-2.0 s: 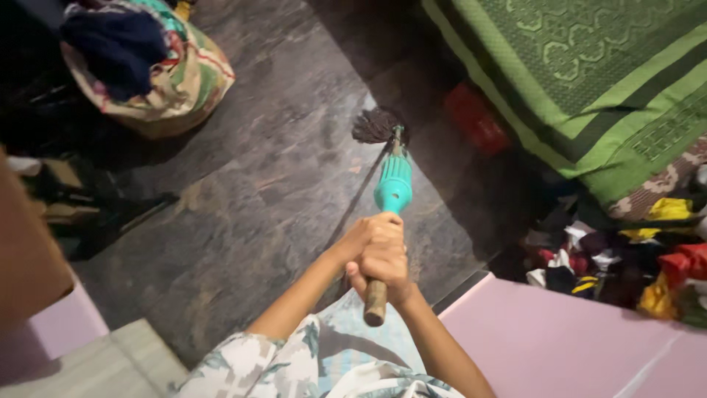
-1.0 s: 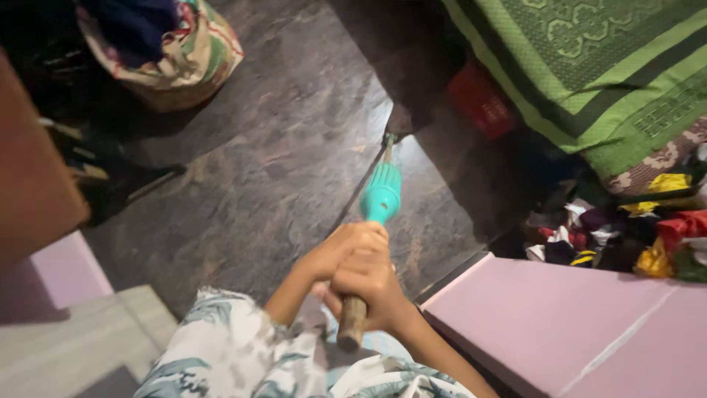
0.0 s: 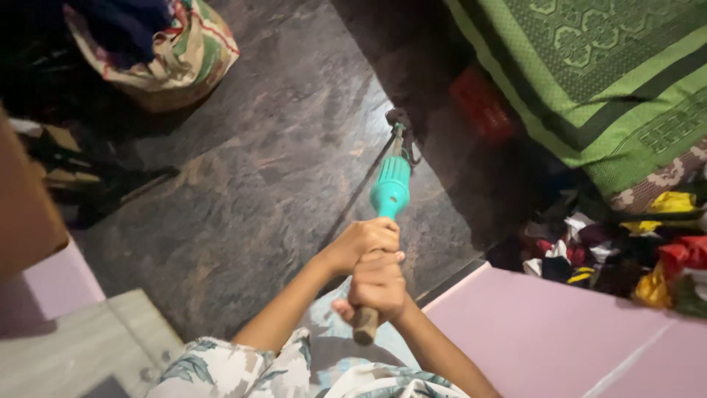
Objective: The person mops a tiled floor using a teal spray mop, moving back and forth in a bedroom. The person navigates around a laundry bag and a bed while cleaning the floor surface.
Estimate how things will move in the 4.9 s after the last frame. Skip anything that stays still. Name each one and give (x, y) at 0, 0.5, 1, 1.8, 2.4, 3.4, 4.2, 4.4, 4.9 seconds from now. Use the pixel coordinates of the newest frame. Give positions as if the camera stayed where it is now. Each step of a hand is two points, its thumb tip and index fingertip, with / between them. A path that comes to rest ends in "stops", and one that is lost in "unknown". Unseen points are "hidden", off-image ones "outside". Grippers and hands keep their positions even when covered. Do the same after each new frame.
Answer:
teal string mop with wooden handle: (390, 193) (424, 147) (281, 274) (179, 354) (222, 196) (234, 308) (268, 156) (272, 182) (220, 348)
left hand: (400, 257)/(389, 256) (421, 208)/(420, 207) (319, 311)/(309, 310) (301, 365)/(294, 370) (309, 216)/(305, 220) (336, 336)/(332, 331) (315, 207)/(309, 203) (331, 224)/(327, 220) outside
right hand: (336, 297)/(361, 302) (384, 217)/(403, 226) outside/(259, 397) outside (287, 245)/(305, 252) outside (277, 247)/(293, 251) (285, 263)/(300, 276) outside

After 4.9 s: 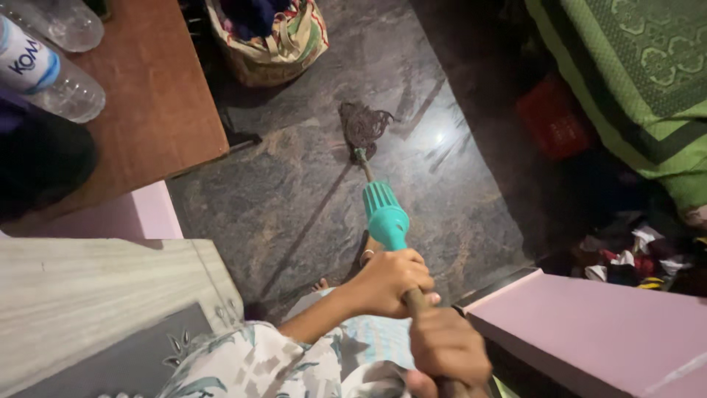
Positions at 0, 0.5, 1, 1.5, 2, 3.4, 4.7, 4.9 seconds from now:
teal string mop with wooden handle: (388, 221) (411, 162) (421, 95) (439, 161) (403, 230) (492, 164) (529, 111) (540, 114)
left hand: (438, 305)/(418, 296) (443, 232)/(428, 232) (426, 154)/(417, 152) (467, 230)/(453, 228) (427, 294)/(413, 290) (500, 236)/(485, 234) (504, 165)/(502, 148) (522, 171)/(507, 164)
right hand: (406, 372)/(425, 369) (432, 258)/(446, 271) (408, 165)/(424, 170) (432, 249)/(465, 260) (371, 345)/(403, 362) (482, 241)/(506, 264) (475, 158)/(486, 165) (503, 155)/(517, 169)

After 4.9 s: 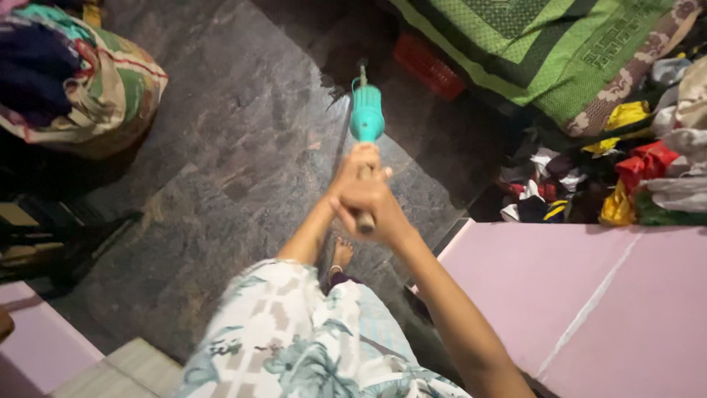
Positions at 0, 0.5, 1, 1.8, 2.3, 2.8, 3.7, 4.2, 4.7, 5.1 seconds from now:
teal string mop with wooden handle: (367, 123) (337, 342) outside (420, 167) (418, 347) outside (443, 224) outside (419, 350) (489, 225)
left hand: (390, 175)/(373, 174) outside/(359, 385) outside (409, 229)/(410, 220) outside outside (428, 296)/(422, 288) outside (390, 393)/(373, 378) (447, 275)/(447, 265)
right hand: (336, 206)/(356, 215) outside outside (383, 233)/(394, 243) outside outside (392, 325)/(406, 334) outside outside (404, 285)/(418, 296)

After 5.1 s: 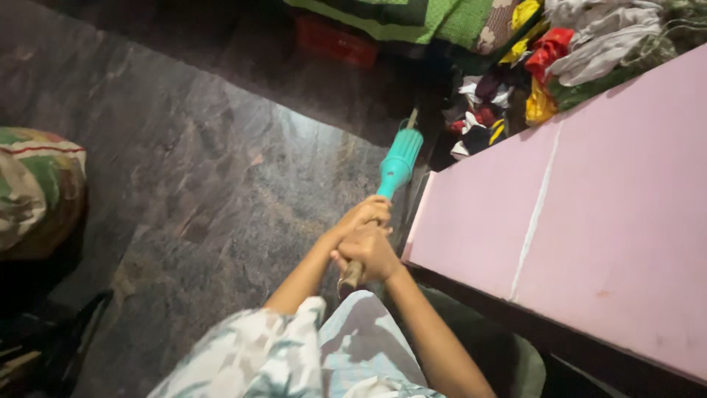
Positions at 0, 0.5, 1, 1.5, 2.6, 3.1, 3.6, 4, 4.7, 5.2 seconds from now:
teal string mop with wooden handle: (397, 168) (384, 226) outside outside outside outside (111, 317) (38, 314) outside outside
left hand: (389, 230)/(386, 221) (384, 290)/(373, 275) outside (322, 390)/(323, 383) (214, 357)/(197, 372) (276, 356)/(271, 353) (213, 248)/(207, 248) (136, 246)/(139, 246) (175, 299)/(180, 308) (147, 329)/(152, 337)
right hand: (334, 256)/(351, 260) (312, 326)/(329, 323) outside outside outside outside (161, 261)/(192, 258) (53, 260)/(103, 254) outside outside

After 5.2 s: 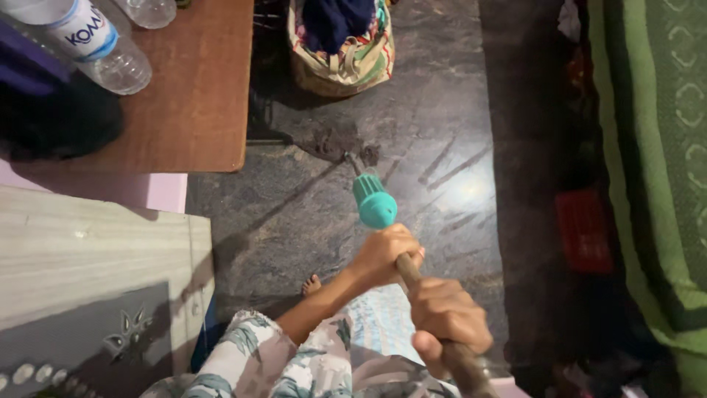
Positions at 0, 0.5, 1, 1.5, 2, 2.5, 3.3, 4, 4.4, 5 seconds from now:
teal string mop with wooden handle: (377, 208) (384, 150) (400, 237) (387, 265) (450, 202) (473, 145) (470, 168) (530, 84) (535, 20) (519, 69)
left hand: (422, 255)/(412, 259) (413, 192)/(404, 195) (464, 288)/(448, 291) (450, 315)/(430, 315) (486, 239)/(471, 244) (486, 181)/(471, 188) (497, 252)/(495, 241) (544, 162)/(536, 158) (533, 84)/(528, 83) (527, 147)/(513, 147)
right hand: (420, 333)/(429, 334) (410, 221)/(420, 233) (483, 360)/(496, 375) outside (519, 295)/(522, 302) (509, 207)/(517, 227) (512, 242)/(515, 256) (582, 158)/(565, 158) (525, 69)/(532, 82) (552, 112)/(557, 134)

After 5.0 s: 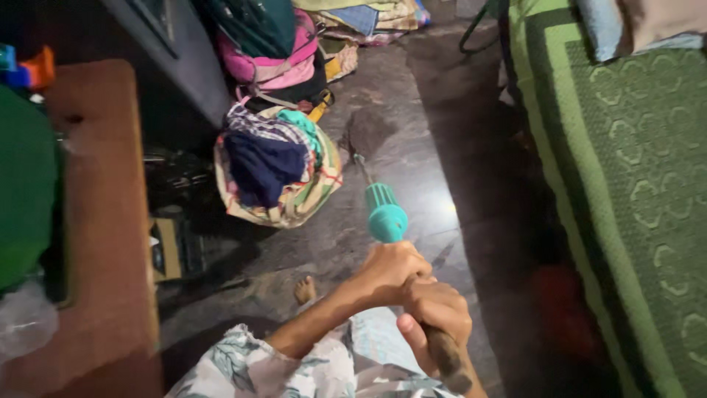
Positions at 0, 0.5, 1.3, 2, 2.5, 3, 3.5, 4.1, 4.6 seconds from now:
teal string mop with wooden handle: (388, 221) (377, 186) (428, 113) (431, 188) (447, 114) (474, 84) (471, 211) (453, 227) (493, 146)
left hand: (426, 283)/(415, 280) (407, 248)/(395, 252) (444, 170)/(425, 168) (448, 261)/(436, 260) (447, 170)/(437, 172) (469, 132)/(465, 129) (470, 286)/(456, 279) (458, 293)/(444, 293) (483, 197)/(474, 194)
right hand: (397, 319)/(418, 326) (362, 280)/(383, 285) (410, 181)/(427, 184) (418, 274)/(433, 281) (408, 165)/(429, 177) (446, 125)/(457, 131) (440, 285)/(455, 302) (419, 330)/(439, 345) (453, 195)/(467, 210)

